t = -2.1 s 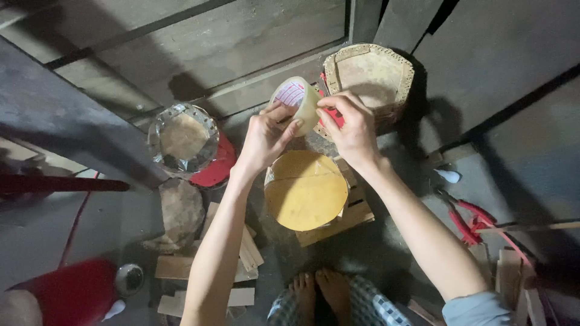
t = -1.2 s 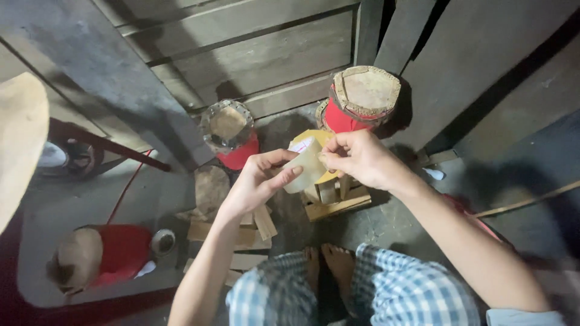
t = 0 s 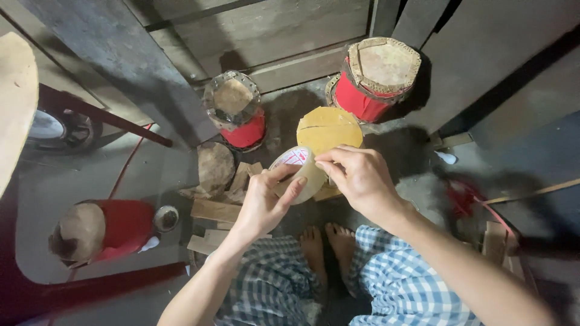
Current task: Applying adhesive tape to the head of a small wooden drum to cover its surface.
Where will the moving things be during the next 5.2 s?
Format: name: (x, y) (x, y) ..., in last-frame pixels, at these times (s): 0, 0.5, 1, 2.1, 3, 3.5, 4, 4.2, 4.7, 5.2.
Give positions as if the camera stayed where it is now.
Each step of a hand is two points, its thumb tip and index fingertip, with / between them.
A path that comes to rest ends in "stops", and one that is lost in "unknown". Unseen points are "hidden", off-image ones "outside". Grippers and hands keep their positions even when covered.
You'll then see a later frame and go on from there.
roll of clear adhesive tape: (301, 174) (291, 165) (306, 171) (301, 173) (299, 171) (303, 177) (301, 175) (300, 175) (309, 178) (309, 178)
right hand: (321, 162)/(315, 162) (312, 163)/(312, 157) (334, 154)/(329, 150) (321, 164)/(316, 160) (315, 165)/(313, 161) (323, 167)/(323, 164) (321, 169)/(322, 164) (322, 170)/(324, 165) (323, 170)/(327, 169) (326, 169)/(329, 165)

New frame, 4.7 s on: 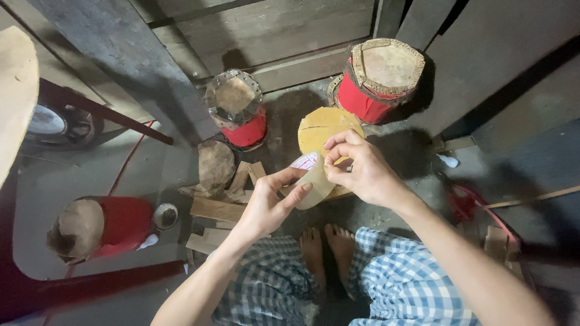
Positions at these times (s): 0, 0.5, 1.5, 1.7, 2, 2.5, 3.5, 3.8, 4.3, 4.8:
left hand: (310, 187)/(313, 179) (312, 186)/(317, 180) (305, 180)/(310, 177) (306, 180)/(310, 177) (305, 183)/(309, 180) (303, 183)/(307, 179) (301, 190)/(303, 189) (310, 192)/(310, 187) stops
right hand: (325, 172)/(329, 170) (329, 170)/(331, 166) (330, 176)/(330, 162) (329, 174)/(327, 168) (327, 172)/(330, 171) (324, 167)/(323, 165) (332, 159)/(332, 165) (319, 173)/(321, 167) (323, 172)/(325, 173) (329, 169)/(330, 170)

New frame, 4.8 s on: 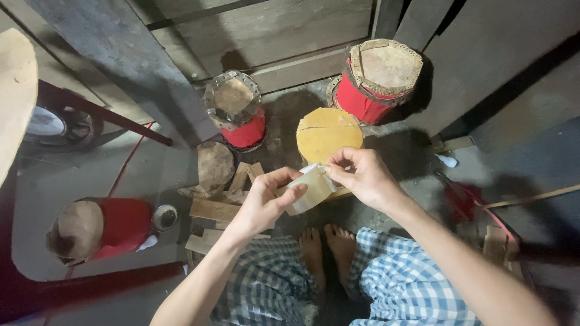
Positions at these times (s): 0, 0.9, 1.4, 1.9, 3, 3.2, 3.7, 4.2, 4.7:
roll of clear adhesive tape: (309, 187) (303, 185) (303, 186) (301, 188) (301, 188) (301, 188) (304, 184) (301, 175) (299, 177)
left hand: (304, 191)/(308, 187) (301, 191)/(306, 185) (301, 193)/(306, 188) (299, 193)/(305, 189) (298, 187)/(304, 186) (299, 187)/(305, 184) (299, 187)/(304, 183) (303, 184)/(305, 176) (302, 183)/(304, 175)
right hand: (327, 169)/(328, 170) (311, 173)/(317, 171) (315, 174)/(318, 171) (308, 173)/(315, 169) (307, 173)/(313, 170) (311, 172)/(315, 169) (325, 167)/(322, 167) (316, 171)/(321, 159) (315, 166)/(320, 166)

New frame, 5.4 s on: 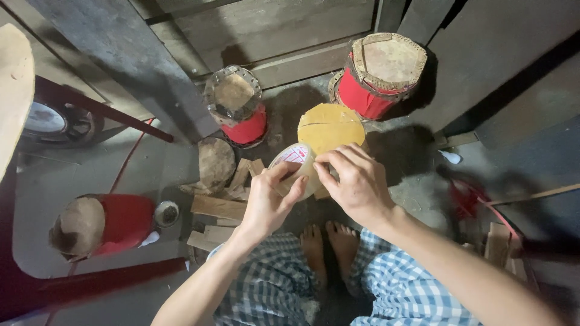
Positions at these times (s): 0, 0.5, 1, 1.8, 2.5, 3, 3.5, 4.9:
roll of clear adhesive tape: (295, 170) (306, 177) (309, 176) (306, 180) (302, 182) (303, 182) (304, 178) (309, 170)
right hand: (314, 165)/(317, 161) (326, 163)/(325, 165) (312, 167)/(330, 161) (321, 153)/(329, 172) (331, 150)/(328, 165) (326, 156)/(327, 161) (321, 159)/(322, 157) (328, 152)/(327, 157)

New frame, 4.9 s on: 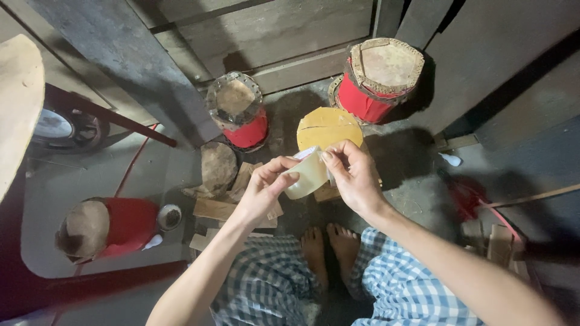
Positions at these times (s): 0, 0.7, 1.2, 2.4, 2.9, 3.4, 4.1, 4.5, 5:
roll of clear adhesive tape: (306, 172) (306, 170) (306, 176) (305, 187) (304, 191) (303, 194) (278, 205) (281, 212) (304, 212)
left hand: (297, 172)/(302, 169) (297, 173)/(302, 169) (314, 185)/(308, 169) (311, 198)/(309, 192) (307, 203)/(307, 194) (301, 207)/(305, 195) (268, 217)/(276, 202) (265, 221)/(275, 211) (302, 221)/(304, 211)
right hand: (325, 154)/(324, 159) (329, 150)/(325, 155) (321, 155)/(322, 159) (326, 165)/(324, 173) (347, 161)/(342, 172) (370, 158)/(365, 169) (405, 152)/(403, 162) (462, 130)/(458, 165) (450, 214)/(446, 209)

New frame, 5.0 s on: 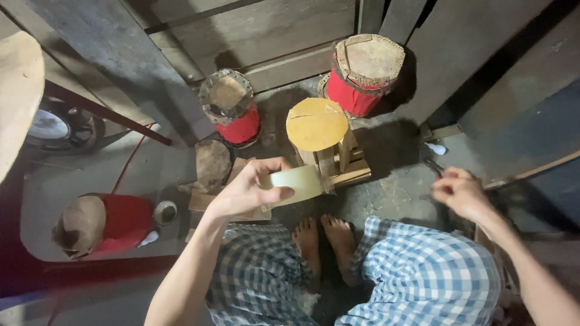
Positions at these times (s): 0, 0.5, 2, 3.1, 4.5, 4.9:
roll of clear adhesive tape: (292, 186) (288, 185) (288, 181) (289, 185) (299, 195) (306, 189)
left hand: (291, 193)/(292, 186) (287, 196)/(291, 187) (290, 194)/(288, 185) (289, 191)/(290, 185) (289, 162)/(301, 157) (295, 173)/(304, 154)
right hand: (435, 195)/(431, 191) (422, 198)/(413, 200) (416, 154)/(414, 147) (331, 166)/(328, 168) (352, 165)/(353, 159) (363, 181)/(359, 153)

